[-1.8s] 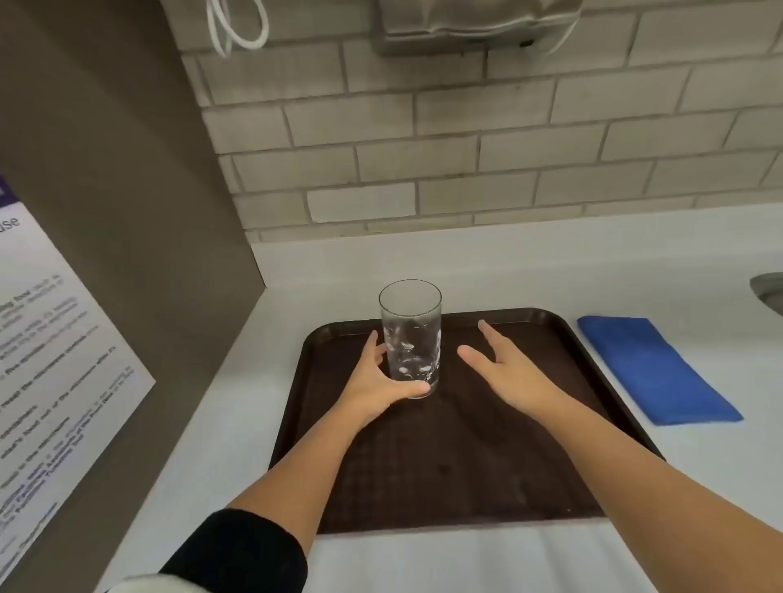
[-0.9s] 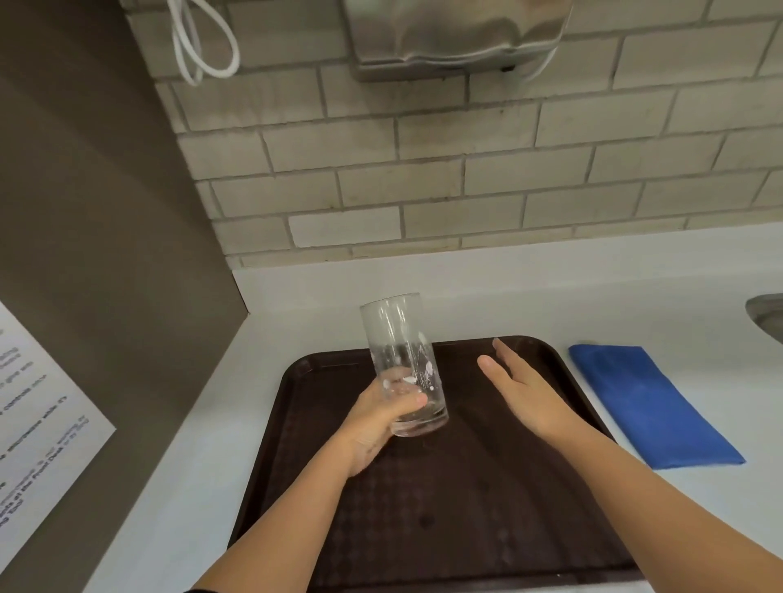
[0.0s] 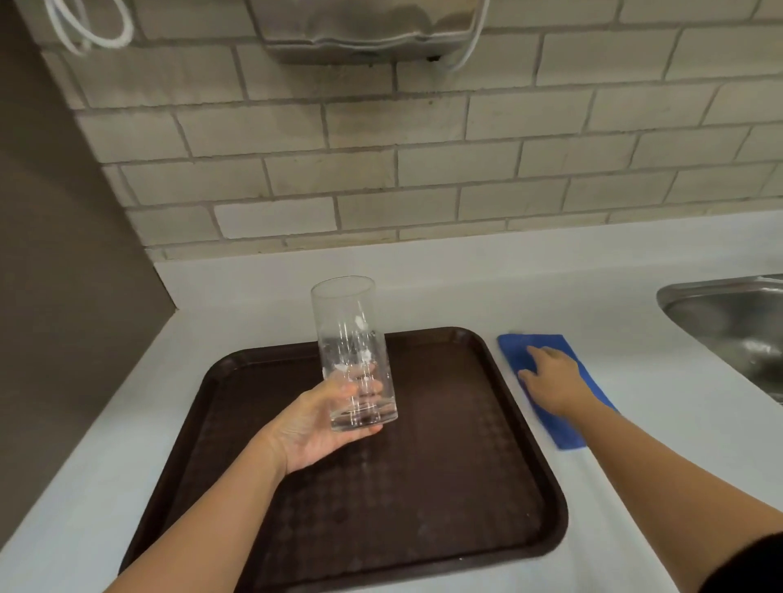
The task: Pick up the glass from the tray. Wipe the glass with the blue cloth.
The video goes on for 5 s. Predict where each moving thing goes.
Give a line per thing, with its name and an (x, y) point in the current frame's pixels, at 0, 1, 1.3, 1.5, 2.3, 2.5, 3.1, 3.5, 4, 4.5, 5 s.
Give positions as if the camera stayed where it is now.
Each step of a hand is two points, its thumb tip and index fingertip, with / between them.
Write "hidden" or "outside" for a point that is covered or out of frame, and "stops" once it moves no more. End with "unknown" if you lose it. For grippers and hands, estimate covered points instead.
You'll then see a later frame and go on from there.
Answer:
clear drinking glass: (354, 355) (354, 344) (368, 334) (374, 295) (368, 321) (370, 318) (387, 306) (361, 291) (329, 303) (382, 304) (344, 290)
blue cloth: (557, 389) (540, 353) (407, 360) (368, 377) (402, 323) (404, 350) (402, 356) (375, 336) (356, 284) (405, 339) (376, 313)
left hand: (356, 404)/(382, 370) (368, 365)/(387, 367) (379, 350)/(399, 357) (357, 391)/(381, 360) (377, 345)/(409, 346) (382, 342)/(411, 348) (398, 335)/(392, 329) (383, 318)/(359, 322) (334, 317)/(362, 326) (368, 306)/(384, 325) (374, 330)/(328, 315)
right hand: (521, 370)/(531, 345) (549, 323)/(531, 323) (410, 359)/(417, 311) (334, 384)/(332, 337) (406, 284)/(393, 279) (408, 316)/(396, 316) (415, 323)/(410, 312) (387, 317)/(401, 277) (351, 240)/(356, 220) (421, 289)/(396, 304) (387, 277)/(371, 273)

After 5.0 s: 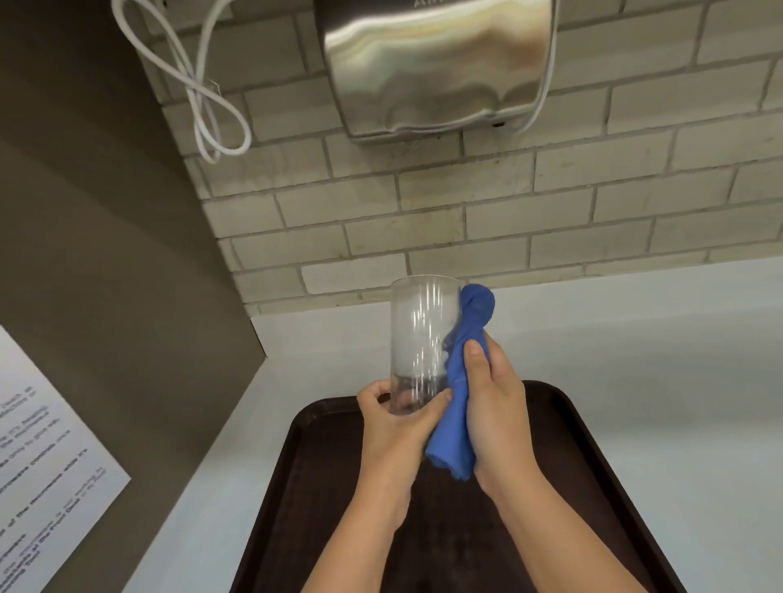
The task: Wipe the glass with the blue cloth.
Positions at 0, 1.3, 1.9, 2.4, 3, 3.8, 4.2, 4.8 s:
clear drinking glass: (423, 351) (406, 363) (381, 353) (380, 349) (372, 348) (370, 364) (372, 353) (389, 347)
blue cloth: (460, 380) (446, 367) (414, 359) (421, 356) (433, 442) (391, 354) (427, 393) (437, 447)
left hand: (454, 392)/(408, 374) (398, 382)/(437, 389) (401, 377)/(415, 360) (383, 366)/(417, 358) (379, 360)/(407, 358) (392, 378)/(419, 362) (380, 360)/(417, 358) (421, 366)/(389, 340)
right hand: (466, 340)/(449, 334) (435, 319)/(422, 317) (403, 326)/(424, 278) (418, 309)/(401, 296) (423, 399)/(418, 367) (381, 329)/(373, 282) (414, 343)/(398, 338) (434, 380)/(422, 400)

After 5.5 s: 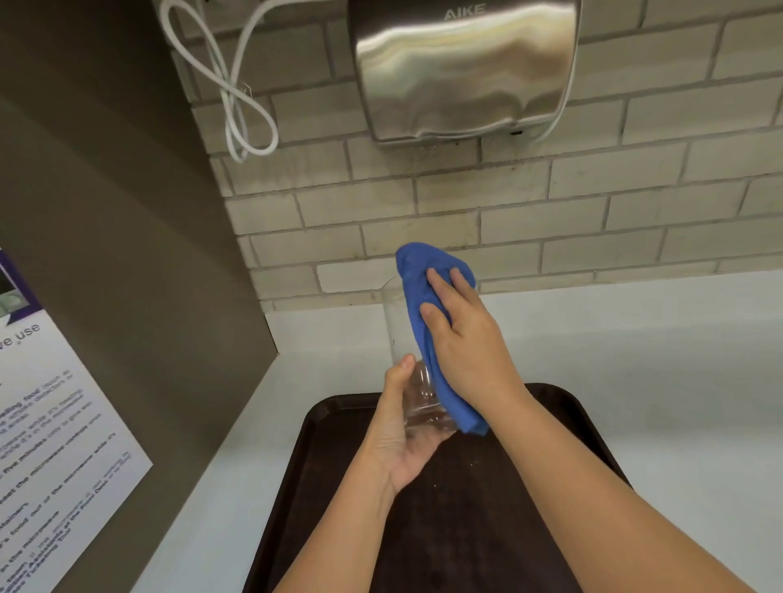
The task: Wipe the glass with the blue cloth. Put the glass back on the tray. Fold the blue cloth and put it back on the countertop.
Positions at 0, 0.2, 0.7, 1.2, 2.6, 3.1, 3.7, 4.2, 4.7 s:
clear drinking glass: (415, 355) (421, 356) (416, 363) (416, 349) (407, 415) (422, 424) (432, 437) stops
blue cloth: (434, 336) (452, 337) (443, 362) (457, 376) hidden hidden (575, 430) (561, 408) (563, 382)
left hand: (423, 356)/(456, 359) (421, 358)/(460, 365) (455, 373)/(441, 360) (447, 360)/(413, 336) (446, 446)/(389, 404) (460, 458)/(405, 413) (521, 462)/(511, 431) (568, 387)/(562, 399) (546, 333)/(555, 344)
right hand: (429, 298)/(430, 261) (445, 286)/(441, 267) (434, 347)/(429, 305) (458, 330)/(435, 322) unknown

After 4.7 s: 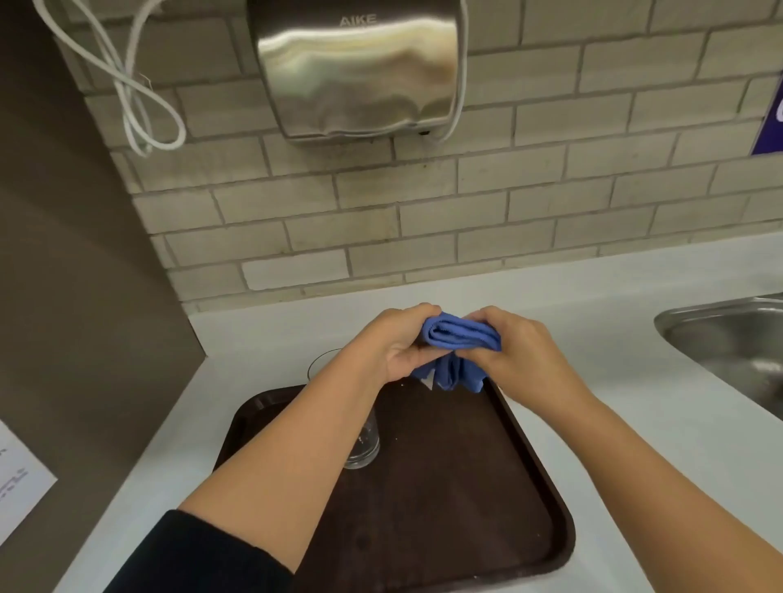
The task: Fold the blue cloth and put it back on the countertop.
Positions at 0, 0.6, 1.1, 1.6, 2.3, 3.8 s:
blue cloth: (458, 350) (498, 376) (468, 332) (469, 357) (551, 333) (566, 414)
left hand: (443, 309)/(449, 317) (480, 327)/(499, 309) (460, 272)/(487, 269) (470, 312)/(472, 293) (540, 337)/(544, 338) (576, 439)/(538, 393)
right hand: (458, 345)/(456, 323) (486, 309)/(473, 328) (509, 287)/(494, 292) (483, 317)/(466, 310) (567, 328)/(552, 327) (596, 442)/(571, 400)

